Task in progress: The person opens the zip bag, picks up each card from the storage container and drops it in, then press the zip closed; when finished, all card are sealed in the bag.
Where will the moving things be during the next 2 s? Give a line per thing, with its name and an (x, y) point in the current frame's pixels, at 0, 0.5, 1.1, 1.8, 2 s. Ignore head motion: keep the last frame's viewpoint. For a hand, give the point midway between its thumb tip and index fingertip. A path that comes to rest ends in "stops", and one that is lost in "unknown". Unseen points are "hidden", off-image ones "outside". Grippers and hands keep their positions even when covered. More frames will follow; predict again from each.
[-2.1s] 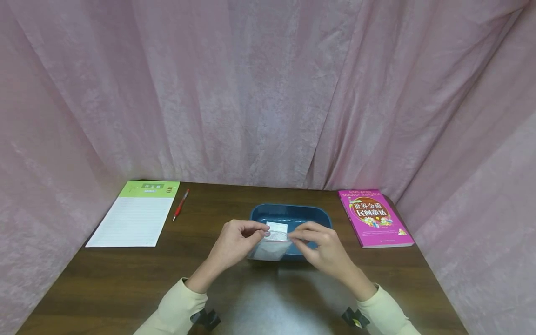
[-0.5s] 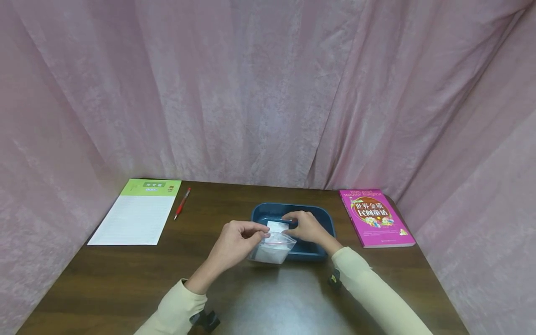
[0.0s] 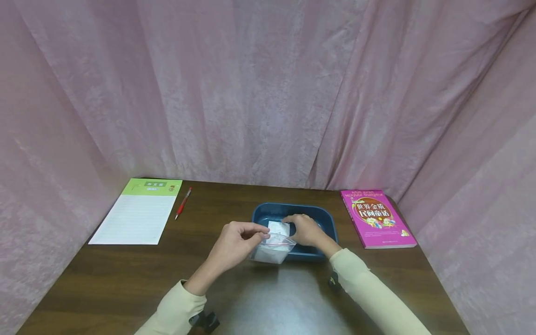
right hand: (281, 230) (282, 229) (285, 223) (293, 214) (295, 213)

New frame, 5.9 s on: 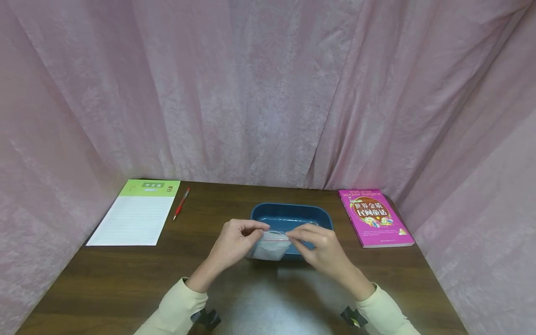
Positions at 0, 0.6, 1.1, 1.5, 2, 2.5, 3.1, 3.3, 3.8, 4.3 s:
left hand: (265, 230) (264, 229) (267, 231) (266, 234) (266, 237) (266, 237) (272, 238) stops

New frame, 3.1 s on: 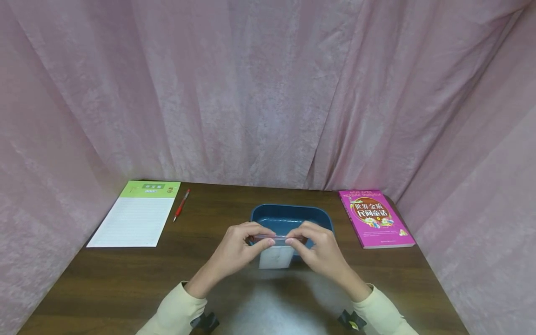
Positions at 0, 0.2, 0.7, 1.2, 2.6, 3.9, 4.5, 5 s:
clear plastic zip bag: (274, 252) (272, 253) (272, 252) (275, 254) (259, 254) (199, 245) (198, 250) (198, 250)
left hand: (272, 239) (270, 239) (269, 239) (271, 239) (251, 239) (194, 220) stops
right hand: (283, 240) (283, 241) (282, 240) (277, 242) (269, 245) (214, 223) stops

